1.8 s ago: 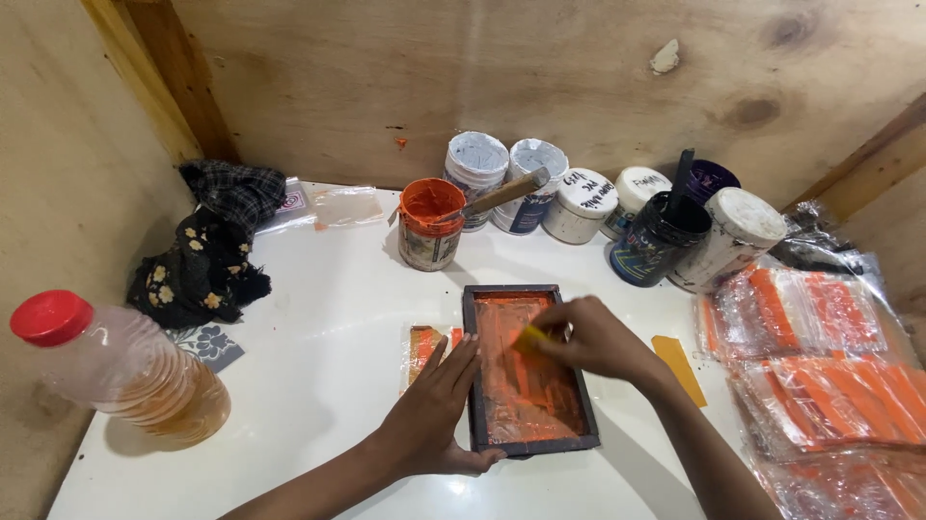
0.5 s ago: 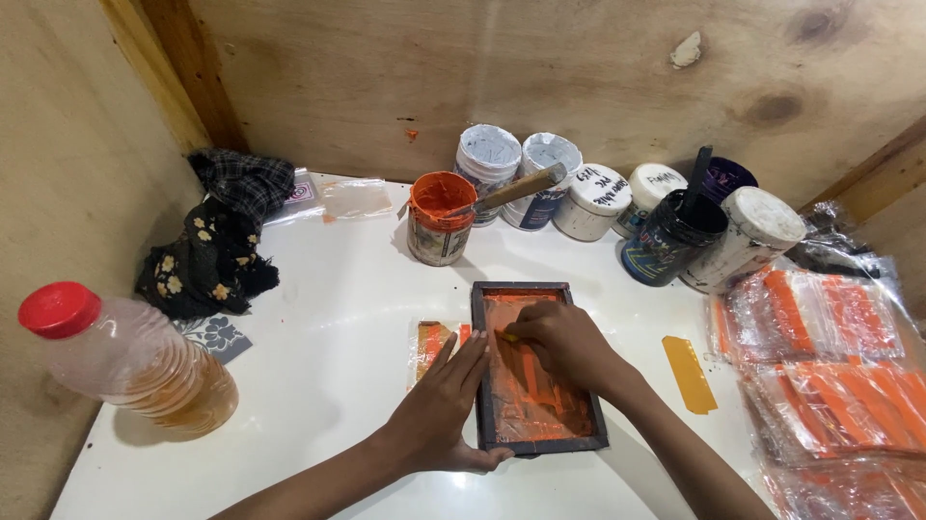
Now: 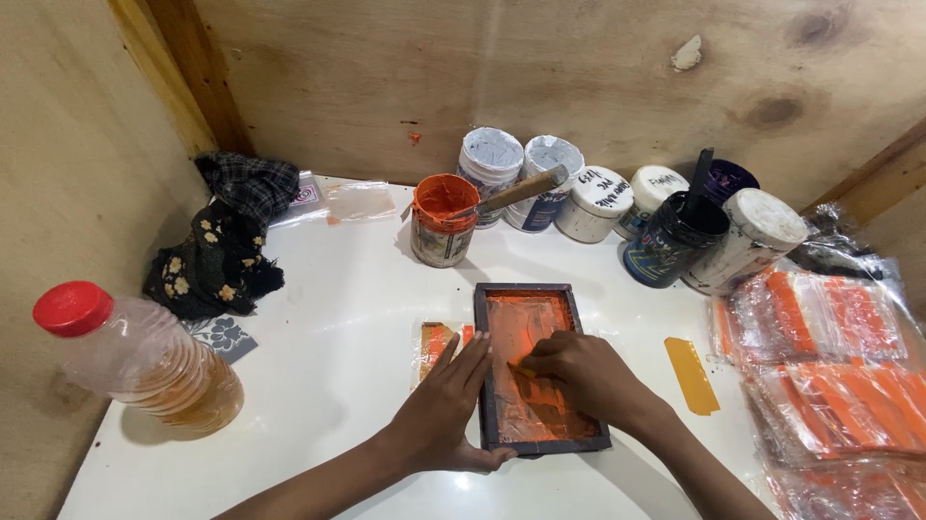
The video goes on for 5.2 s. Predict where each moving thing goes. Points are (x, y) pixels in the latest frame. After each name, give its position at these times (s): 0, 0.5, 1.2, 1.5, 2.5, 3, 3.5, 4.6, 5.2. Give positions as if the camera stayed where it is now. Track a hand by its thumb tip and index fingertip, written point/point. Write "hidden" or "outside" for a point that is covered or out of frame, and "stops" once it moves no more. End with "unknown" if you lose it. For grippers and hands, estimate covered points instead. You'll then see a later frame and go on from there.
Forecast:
small yellow squeegee: (522, 367) (536, 397) (536, 296) (532, 304) (533, 392) (563, 355) (572, 320) stops
clear plastic bag strip with orange stripes: (446, 344) (446, 344) (446, 344) (446, 344) (446, 344) (446, 344) (446, 344) (453, 362) (455, 361)
left hand: (512, 460)/(494, 353) (511, 460)/(495, 353) (512, 460)/(496, 352) (512, 460)/(496, 351) (510, 461)/(493, 353) (510, 460)/(495, 354) (436, 345)/(435, 307) (418, 342)/(414, 344) (419, 341)/(413, 344)
right hand: (544, 367)/(519, 365) (545, 403)/(530, 393) (539, 302)/(537, 296) (534, 314)/(533, 311) (541, 400)/(535, 389) (571, 344)/(558, 349) (581, 312)/(573, 298) (575, 346)/(565, 309) (577, 349)/(567, 310)

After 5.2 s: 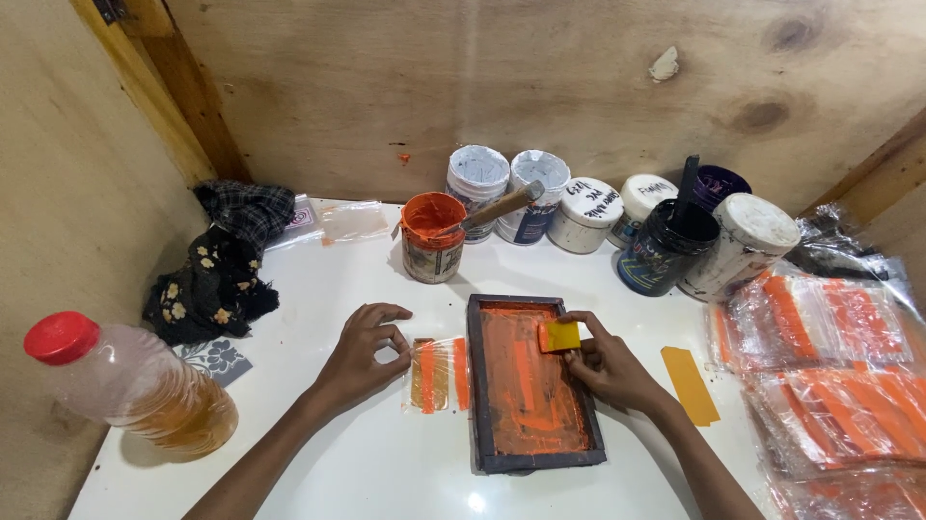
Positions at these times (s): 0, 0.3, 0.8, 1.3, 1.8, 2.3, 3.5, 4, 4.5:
black screen printing frame with orange ink: (532, 381) (534, 381) (536, 380) (537, 380) (543, 376) (607, 332) (553, 374) stops
small yellow squeegee: (560, 335) (560, 336) (561, 335) (562, 336) (564, 333) (634, 297) (581, 329) stops
clear plastic bag strip with orange stripes: (443, 374) (443, 374) (445, 374) (446, 372) (449, 373) (461, 371) (456, 364) stops
right hand: (572, 359)/(560, 320) (573, 358)/(563, 320) (576, 361)/(566, 322) (578, 360)/(566, 322) (579, 359)/(568, 321) (644, 325)/(640, 286) (595, 351)/(582, 314) stops

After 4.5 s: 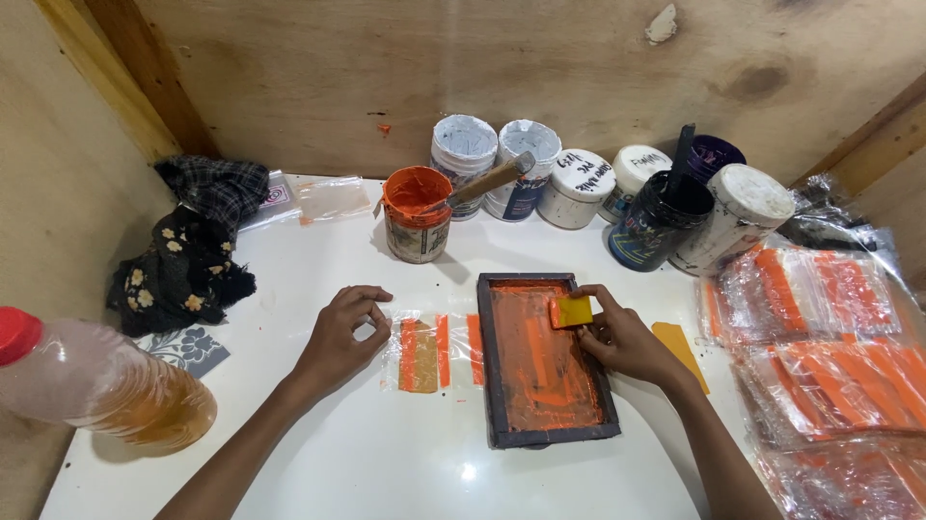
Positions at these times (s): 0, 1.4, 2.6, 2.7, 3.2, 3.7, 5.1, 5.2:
small yellow squeegee: (572, 311) (570, 309) (528, 282) (530, 281) (529, 283) (527, 285) (538, 381) (538, 384)
clear plastic bag strip with orange stripes: (443, 351) (441, 371) stops
left hand: (392, 325)/(386, 335) (465, 410)/(468, 366) (493, 456)/(500, 406) (499, 453)/(496, 406) (513, 377)/(501, 278) (509, 384)/(500, 278) (501, 379)/(497, 276) (500, 379)/(498, 275)
right hand: (585, 336)/(574, 299) (577, 310)/(584, 284) (540, 286)/(534, 276) (539, 283)/(537, 278) (541, 291)/(539, 286) (539, 294)/(536, 290) (568, 391)/(549, 378) (565, 398)/(550, 385)

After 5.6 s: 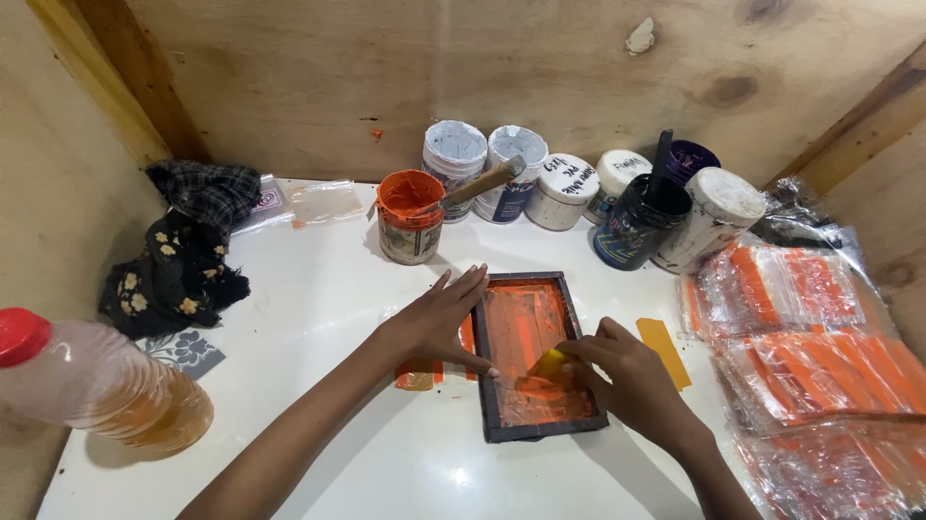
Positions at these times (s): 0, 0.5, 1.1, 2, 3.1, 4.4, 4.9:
black screen printing frame with orange ink: (535, 355) (535, 355) (535, 355) (535, 355) (537, 357) (550, 346) (604, 310)
small yellow squeegee: (548, 364) (540, 381) (528, 331) (566, 281) (558, 298) (565, 296) (620, 265)
clear plastic bag strip with orange stripes: (438, 376) (438, 376) (438, 376) (438, 376) (433, 354) (453, 349) (463, 349)
left hand: (492, 379)/(488, 278) (493, 379)/(490, 278) (499, 384)/(490, 282) (473, 313)/(468, 264) (391, 327)/(385, 330) (388, 326)/(384, 331) (382, 319)/(381, 327)
right hand: (573, 366)/(559, 346) (541, 387)/(541, 370) (528, 333)/(535, 324) (566, 276)/(573, 277) (570, 322)/(568, 278) (575, 325)/(571, 297) (633, 293)/(632, 262)

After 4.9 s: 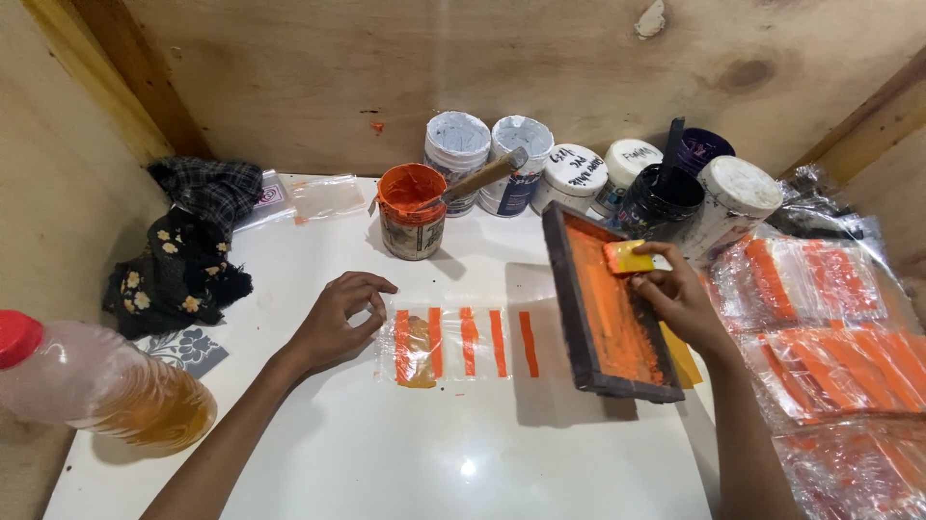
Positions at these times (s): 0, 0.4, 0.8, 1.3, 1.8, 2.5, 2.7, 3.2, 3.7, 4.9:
black screen printing frame with orange ink: (611, 303) (598, 319) (566, 348) stops
small yellow squeegee: (628, 257) (622, 266) (589, 289) (587, 294) (588, 296) (582, 283) (572, 282) (565, 289) (558, 301) (566, 380)
left hand: (383, 313)/(383, 321) (379, 308)/(376, 316) (379, 310)/(375, 316) (381, 308)/(376, 315) (382, 296)/(378, 303) (494, 450)/(520, 390) (494, 452)/(519, 390) (511, 449)/(520, 393) stops
right hand: (641, 286)/(640, 253) (632, 295)/(632, 262) (604, 312)/(596, 284) (599, 318)/(594, 292) (595, 320)/(596, 296) (587, 284)/(593, 258) (585, 286)/(583, 271) (578, 296)/(572, 280) (572, 312)/(562, 301) (585, 398)/(568, 374)

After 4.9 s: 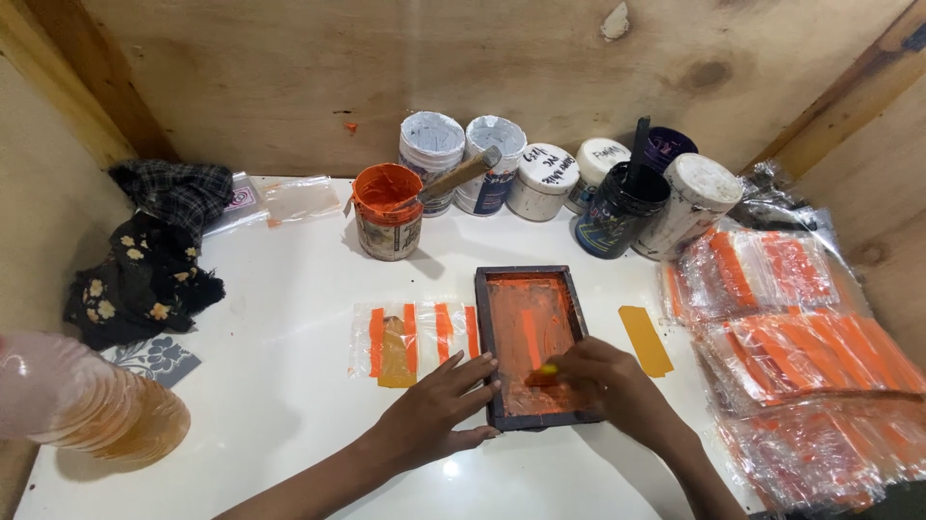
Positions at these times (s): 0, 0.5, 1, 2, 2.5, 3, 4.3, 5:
small yellow squeegee: (546, 373) (541, 383) (534, 366) (530, 289) (553, 288) (562, 288) (567, 294) (570, 293)
left hand: (493, 437)/(500, 389) (493, 436)/(500, 390) (494, 436)/(498, 393) (494, 434)/(500, 388) (493, 434)/(500, 389) (494, 434)/(499, 389) (360, 307)/(361, 288) (361, 321)/(362, 280)
right hand: (564, 389)/(547, 366) (551, 388)/(539, 364) (536, 365)/(535, 349) (532, 290)/(540, 281) (553, 283)/(566, 284) (560, 284)/(574, 288) (570, 320)/(565, 287) (574, 319)/(568, 290)

